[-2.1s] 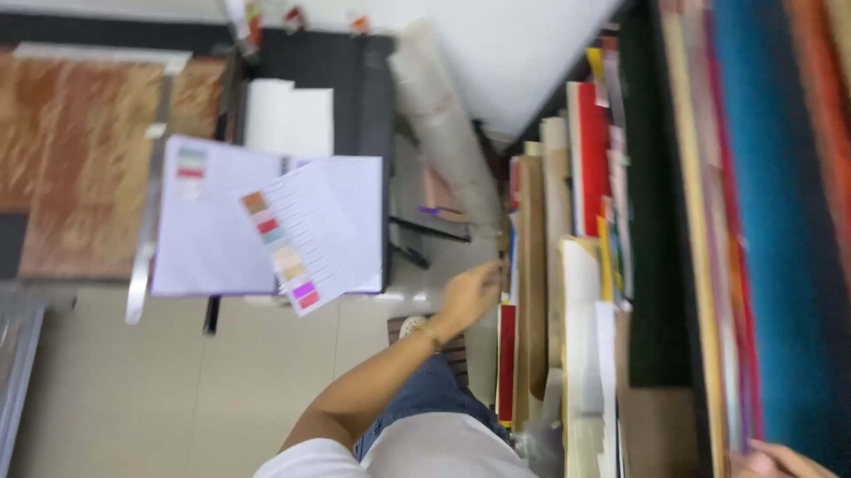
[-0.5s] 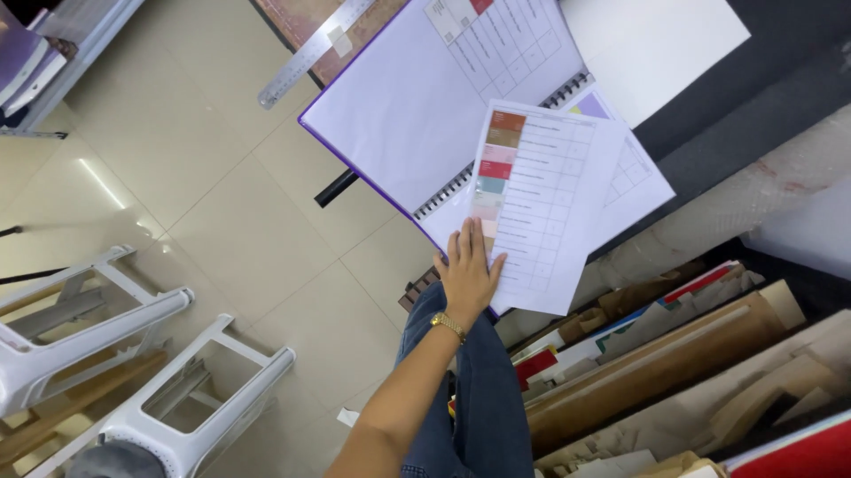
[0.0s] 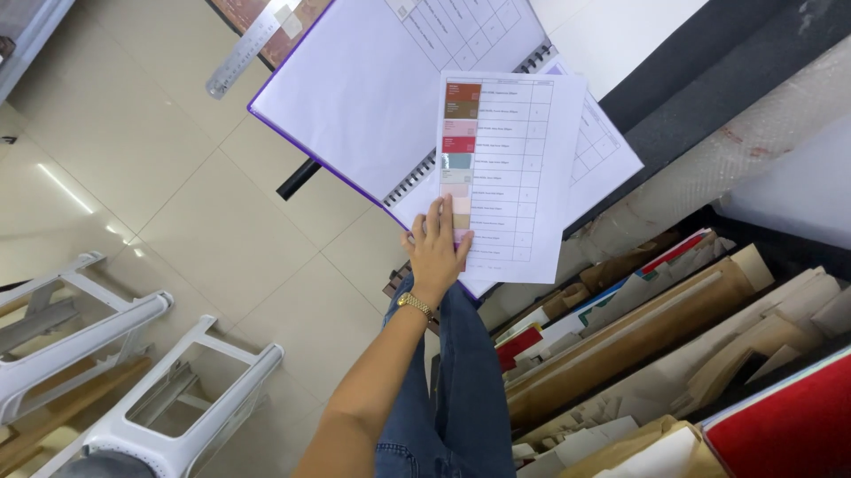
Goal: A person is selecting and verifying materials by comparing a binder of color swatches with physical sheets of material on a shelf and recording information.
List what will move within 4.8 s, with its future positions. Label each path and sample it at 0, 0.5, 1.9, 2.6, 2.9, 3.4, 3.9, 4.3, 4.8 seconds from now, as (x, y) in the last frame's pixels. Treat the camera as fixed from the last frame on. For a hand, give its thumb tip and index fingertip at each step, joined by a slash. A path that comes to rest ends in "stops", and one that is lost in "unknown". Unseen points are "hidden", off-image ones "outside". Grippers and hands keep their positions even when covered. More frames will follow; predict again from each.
white checklist sheet with color swatches: (508, 177) (509, 178) (509, 175) (492, 173) (488, 171) (492, 163) (493, 161) (490, 160) (486, 160)
black pen: hidden (609, 384) (577, 231) (542, 194) (544, 229) (530, 255) (530, 253) (530, 250) (533, 245)
left hand: (470, 230)/(448, 197) (475, 206)/(455, 196) (526, 273)/(539, 242) (489, 221)/(495, 196) (509, 216)/(492, 178) (520, 228)/(509, 181) (520, 230)/(506, 180) stops

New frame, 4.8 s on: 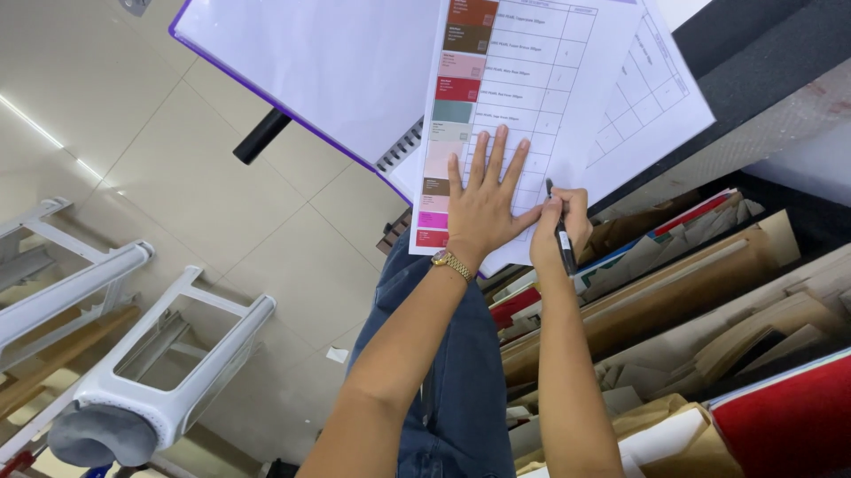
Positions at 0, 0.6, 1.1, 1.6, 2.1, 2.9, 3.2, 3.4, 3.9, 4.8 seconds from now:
black pen: (561, 230) (556, 229) (547, 232) (548, 213) (549, 213) (626, 156) (632, 159) (658, 155) (576, 276) (595, 203)
left hand: (545, 206)/(529, 142) (543, 207)/(529, 143) (540, 204)/(527, 142) (539, 202)/(523, 141) (536, 202)/(521, 141) (547, 206)/(524, 143) (526, 272)/(548, 227) (519, 278)/(531, 267) (536, 289)/(528, 280) (524, 235)/(518, 232)
right hand: (559, 198)/(553, 195) (547, 197)/(544, 196) (537, 201)/(533, 200) (536, 182)/(532, 183) (535, 183)/(533, 185) (631, 118)/(616, 105) (620, 127)/(614, 100) (612, 162)/(599, 168) (548, 259)/(547, 271) (564, 156)/(568, 176)

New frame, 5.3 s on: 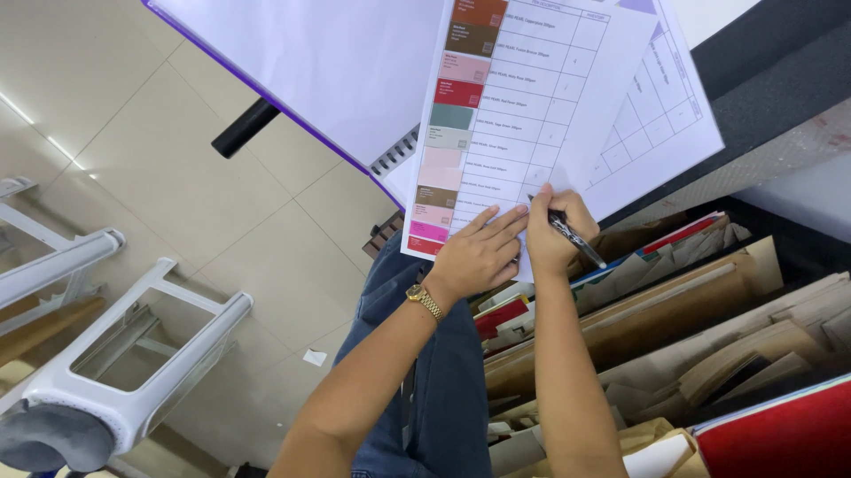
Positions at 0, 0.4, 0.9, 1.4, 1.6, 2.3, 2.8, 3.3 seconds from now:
black pen: (568, 232) (571, 235) (632, 236) (617, 342) (621, 357) (616, 395) (611, 361) (608, 322)
left hand: (522, 256)/(513, 250) (521, 257)/(513, 251) (521, 256)/(514, 250) (554, 330)/(545, 322) (566, 348)/(560, 340) (574, 350)/(559, 350) (566, 305)/(567, 336) (539, 264)/(548, 249)
right hand: (551, 184)/(546, 213) (554, 188)/(545, 218) (604, 193)/(610, 226) (613, 304)/(586, 327) (616, 314)/(595, 333) (579, 351)/(573, 324) (578, 345)/(581, 316) (585, 311)/(570, 304)

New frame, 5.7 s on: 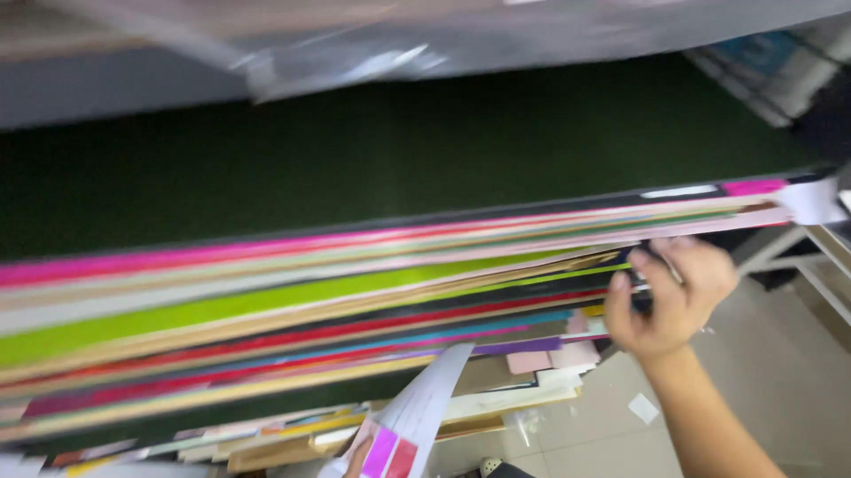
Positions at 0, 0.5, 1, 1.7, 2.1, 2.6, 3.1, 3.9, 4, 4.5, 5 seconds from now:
white checklist sheet with color swatches: hidden hidden (569, 361) (601, 314) (606, 310) (587, 313) (583, 316) (574, 319) (573, 319) (600, 314) (585, 311)
right hand: (617, 278)/(633, 259) (673, 270)/(691, 256) (707, 257)/(706, 249) (716, 256)/(701, 233) (680, 279)/(677, 252) (678, 283)/(671, 264) (664, 273)/(670, 258) (673, 290)/(649, 257) (671, 279)/(652, 259) (673, 304)/(703, 264) (673, 282)/(668, 251)

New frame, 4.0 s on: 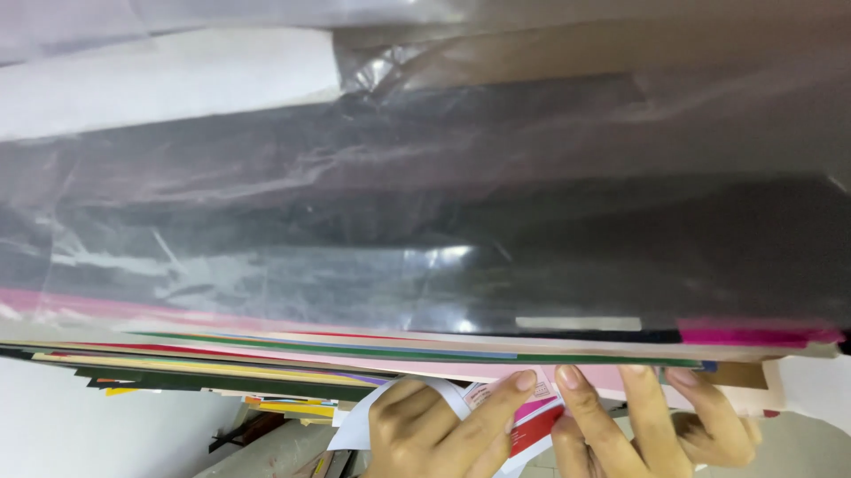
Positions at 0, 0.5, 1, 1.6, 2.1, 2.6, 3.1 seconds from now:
white checklist sheet with color swatches: (459, 414) (489, 420) (454, 418) (453, 416) (469, 417) (457, 418) (490, 422)
left hand: (483, 390)/(525, 376) (478, 406)/(501, 392) (480, 407)/(494, 368) (483, 406)/(489, 356) (461, 408)/(475, 370) (428, 428)/(416, 377) (464, 422)/(475, 379)
right hand: (603, 398)/(575, 368) (607, 425)/(659, 387) (607, 401)/(611, 359) (619, 405)/(598, 347) (575, 403)/(591, 390) (601, 421)/(629, 417) (681, 404)/(678, 371)

